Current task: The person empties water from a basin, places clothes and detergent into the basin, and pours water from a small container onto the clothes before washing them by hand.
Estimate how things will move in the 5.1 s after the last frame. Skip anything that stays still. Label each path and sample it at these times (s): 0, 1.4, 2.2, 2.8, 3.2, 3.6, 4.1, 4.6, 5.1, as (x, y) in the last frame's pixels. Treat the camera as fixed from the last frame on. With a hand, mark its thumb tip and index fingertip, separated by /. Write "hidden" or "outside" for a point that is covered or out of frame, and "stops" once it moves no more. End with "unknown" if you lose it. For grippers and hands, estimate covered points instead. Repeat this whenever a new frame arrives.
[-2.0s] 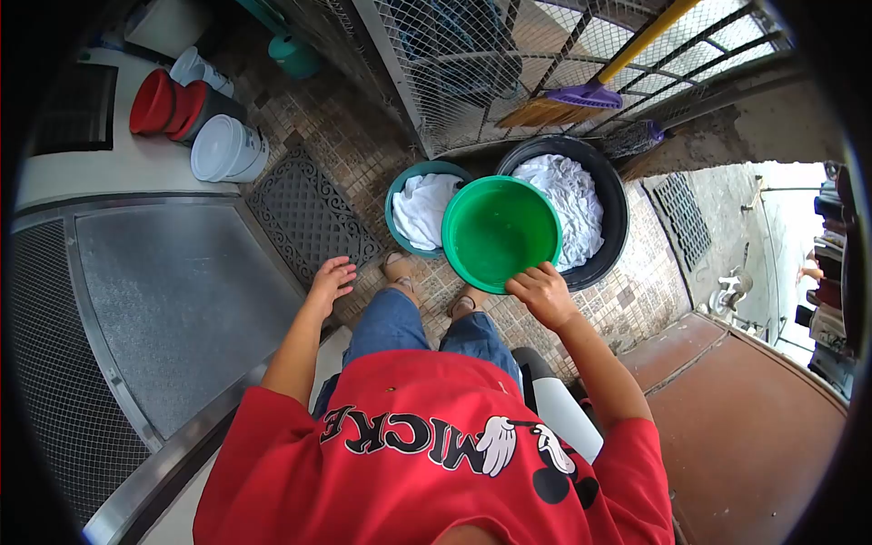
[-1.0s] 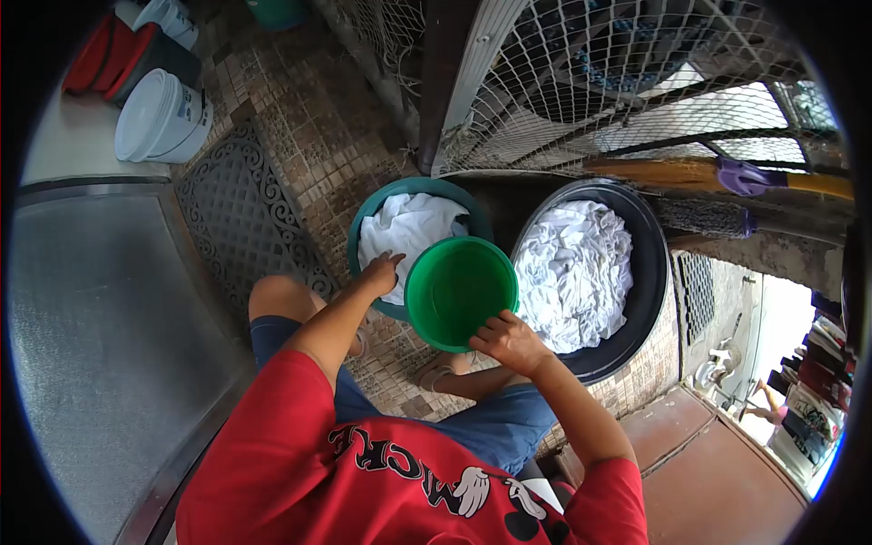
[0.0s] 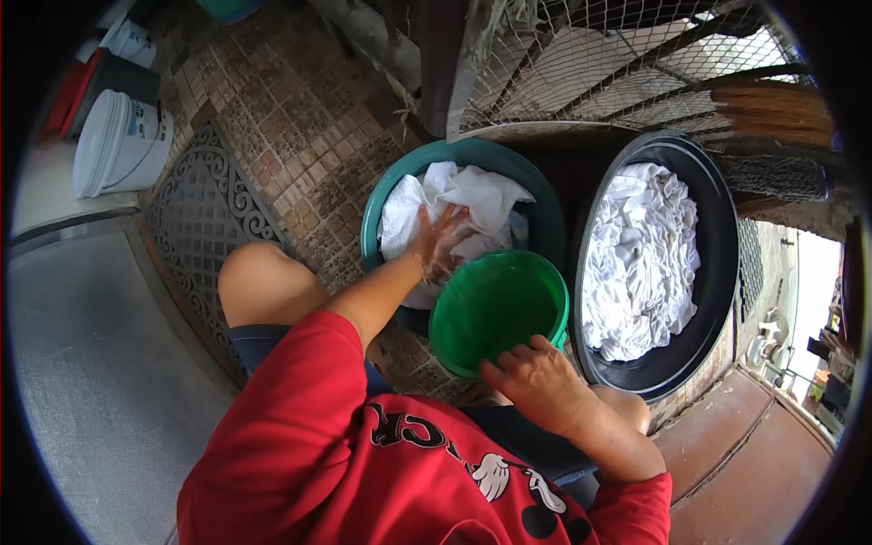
small green plastic bucket: (499, 312) (512, 317) (397, 211) (301, 132) stops
white cloth: (474, 198) (474, 198) (474, 198) (474, 198) (499, 204) (539, 198) (475, 216) (480, 207) (480, 207)
white towel: (405, 222) (405, 222) (405, 222) (405, 222) (405, 222) (405, 222) (405, 222) (436, 229) (425, 237)
left hand: (459, 261)/(469, 236) (447, 274)/(476, 259) (349, 168)/(364, 139) (266, 152)/(256, 147) (369, 167)/(376, 127) (373, 185)/(408, 144) stops
right hand: (508, 382)/(495, 369) (451, 353)/(456, 347) (539, 219)/(539, 208) (469, 241)/(464, 215) (470, 232)/(485, 219) (474, 252)/(487, 234) (492, 232)/(495, 213) (447, 219)/(445, 208) (396, 269)/(394, 263)

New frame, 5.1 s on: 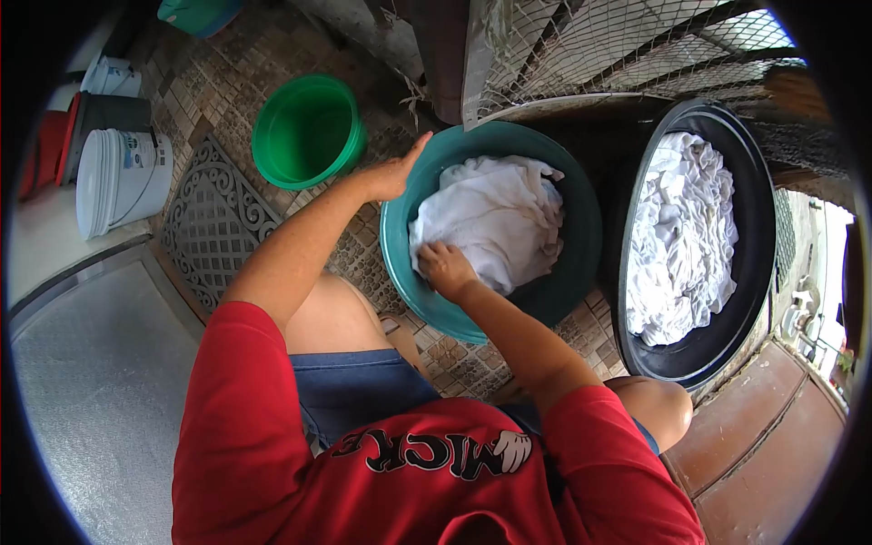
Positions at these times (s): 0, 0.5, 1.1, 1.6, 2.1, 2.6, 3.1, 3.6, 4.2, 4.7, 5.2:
white cloth: (510, 202) (510, 202) (510, 202) (510, 202) (498, 212) (519, 232) (505, 209) (510, 196) (506, 226) stops
white towel: (456, 234) (458, 235) (468, 250) (467, 268) (439, 249) stops
pink cloth: (497, 316) (497, 316) (497, 316) (497, 316) (497, 316) (497, 316) (497, 316) (497, 316) (489, 302) (496, 361) (484, 304)
right hand: (429, 271)/(426, 264) (451, 204)/(450, 198) (450, 289)/(450, 285) (486, 285)/(487, 265) (504, 190)/(515, 169) (519, 238)/(546, 218) (539, 208)/(547, 194) (495, 239)/(492, 204) (494, 292)/(488, 285) (532, 267)/(531, 255) (467, 304)/(455, 291)

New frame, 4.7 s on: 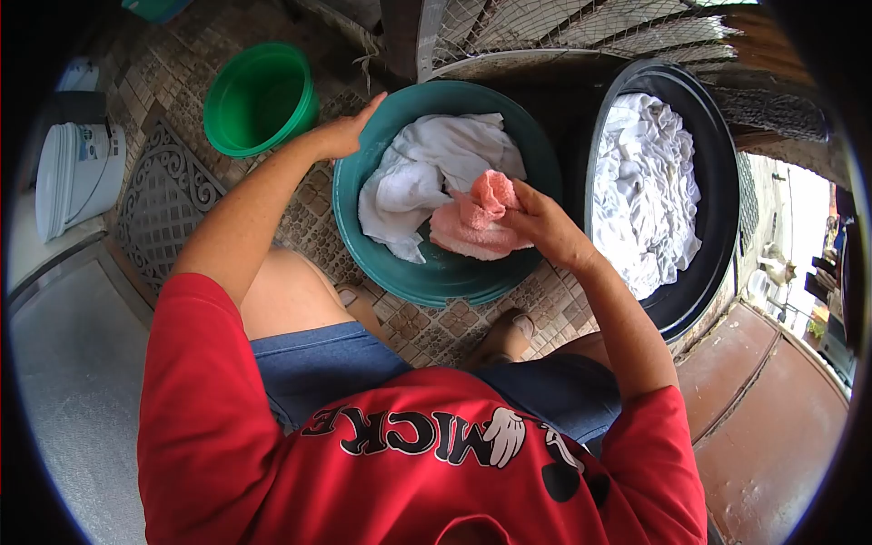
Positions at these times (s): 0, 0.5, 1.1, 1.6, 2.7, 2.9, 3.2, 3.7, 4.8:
white cloth: (465, 150) (465, 150) (465, 150) (439, 165) (460, 149) stops
white towel: (399, 202) (399, 202) (399, 202) (399, 202) (380, 191) (399, 212) (399, 202) (404, 222) (426, 190)
pink cloth: (481, 218) (447, 247) (450, 204) (450, 204) (450, 204) (450, 204) (450, 204) (450, 204) hidden
right hand: (495, 213)/(493, 202) (428, 269)/(414, 255) (437, 222)/(435, 209) (495, 173)/(484, 165) (378, 136)/(383, 129) (369, 215)/(368, 206) (398, 172)/(397, 166) (411, 247)/(407, 240) (455, 208)/(452, 180)

